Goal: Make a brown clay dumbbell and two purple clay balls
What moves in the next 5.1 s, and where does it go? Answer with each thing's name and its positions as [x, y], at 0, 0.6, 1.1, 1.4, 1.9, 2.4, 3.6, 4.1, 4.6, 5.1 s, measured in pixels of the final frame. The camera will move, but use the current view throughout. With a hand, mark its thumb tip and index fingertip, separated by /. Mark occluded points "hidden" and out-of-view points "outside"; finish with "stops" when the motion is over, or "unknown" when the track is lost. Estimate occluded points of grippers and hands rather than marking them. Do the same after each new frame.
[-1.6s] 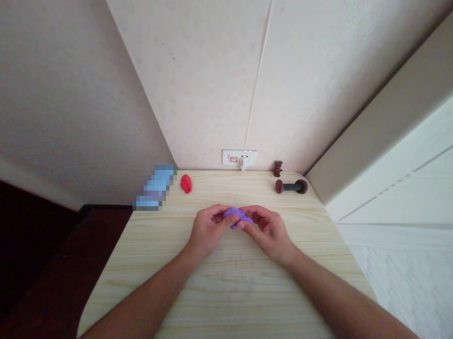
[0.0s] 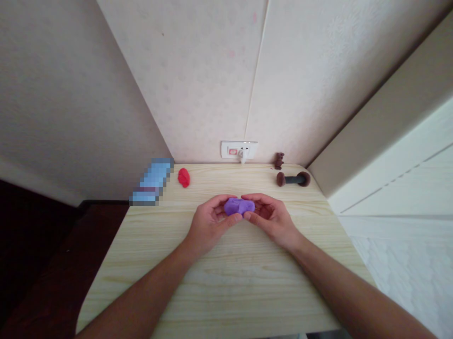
left hand: [243, 216]/[236, 199] [241, 216]/[238, 209] [244, 224]/[240, 199] [243, 222]/[244, 206] [241, 221]/[241, 213] [238, 219]/[240, 211] [236, 219]/[238, 216] [241, 218]/[242, 207] [235, 215]/[240, 208] [238, 213]/[239, 203]
right hand: [244, 218]/[242, 199] [242, 219]/[241, 207] [242, 215]/[242, 203] [240, 217]/[243, 206] [240, 216]/[241, 208] [239, 222]/[239, 205] [239, 221]/[240, 209] [241, 221]/[237, 203] stops

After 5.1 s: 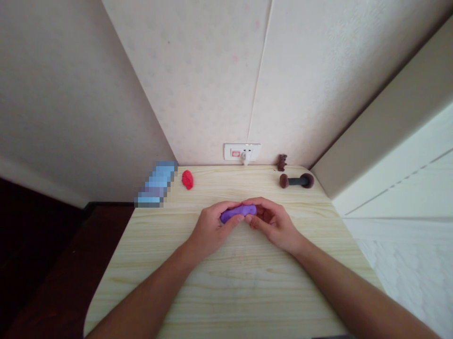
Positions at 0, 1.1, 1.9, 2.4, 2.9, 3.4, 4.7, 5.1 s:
purple clay piece: [239, 212] [242, 212] [241, 216] [247, 216] [247, 214] [247, 213] [262, 208] [262, 208]
left hand: [242, 215]/[242, 205] [244, 218]/[242, 209] [240, 219]/[241, 215] [244, 219]/[242, 215] [241, 217]/[239, 212] [240, 215]/[237, 210] [237, 211]/[233, 206] [236, 211]/[233, 206]
right hand: [247, 218]/[243, 205] [245, 219]/[245, 208] [242, 224]/[241, 215] [248, 223]/[248, 215] [250, 219]/[251, 214] [250, 216]/[251, 211] [253, 211]/[253, 207] [255, 210]/[255, 206]

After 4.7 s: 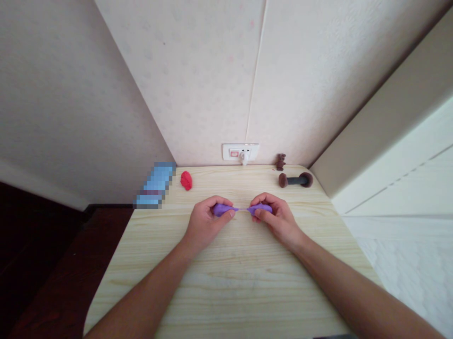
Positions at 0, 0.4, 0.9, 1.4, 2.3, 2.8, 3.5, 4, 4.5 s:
purple clay piece: [260, 208] [261, 208] [261, 209] [264, 217] [263, 217] [264, 217] [264, 219] [263, 217] [263, 215]
purple clay piece: [224, 209] [224, 209] [223, 209] [227, 213] [228, 214] [231, 215] [232, 215] [233, 217] [230, 212]
left hand: [236, 212]/[232, 207] [235, 212]/[232, 207] [235, 212]/[232, 207] [239, 216]/[237, 211] [240, 218]/[239, 213] [242, 220]/[239, 210] [244, 223]/[238, 208] [246, 226]/[239, 209] [242, 217]/[235, 206]
right hand: [252, 211]/[252, 207] [254, 210]/[254, 206] [256, 212]/[251, 209] [245, 217]/[241, 213] [244, 218]/[244, 220] [246, 215]/[242, 215] [246, 215]/[241, 214] [243, 218]/[242, 215] [258, 201]/[250, 204]

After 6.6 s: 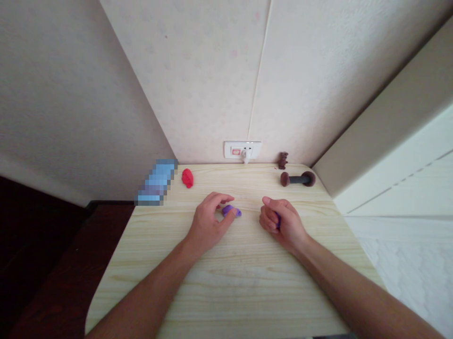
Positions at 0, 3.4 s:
left hand: [232, 209]/[235, 201] [253, 97]/[278, 104]
right hand: [263, 197]/[277, 222] [256, 152]/[237, 35]

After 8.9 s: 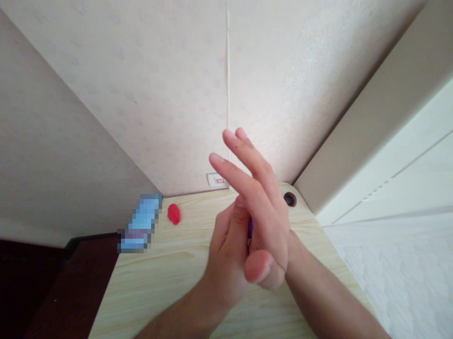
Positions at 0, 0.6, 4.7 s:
purple clay piece: [250, 229] [210, 218] [245, 231]
left hand: [255, 198]/[272, 210] [185, 173]/[212, 160] unknown
right hand: [229, 299]/[213, 158] [264, 257]/[211, 158] [228, 268]/[214, 161]

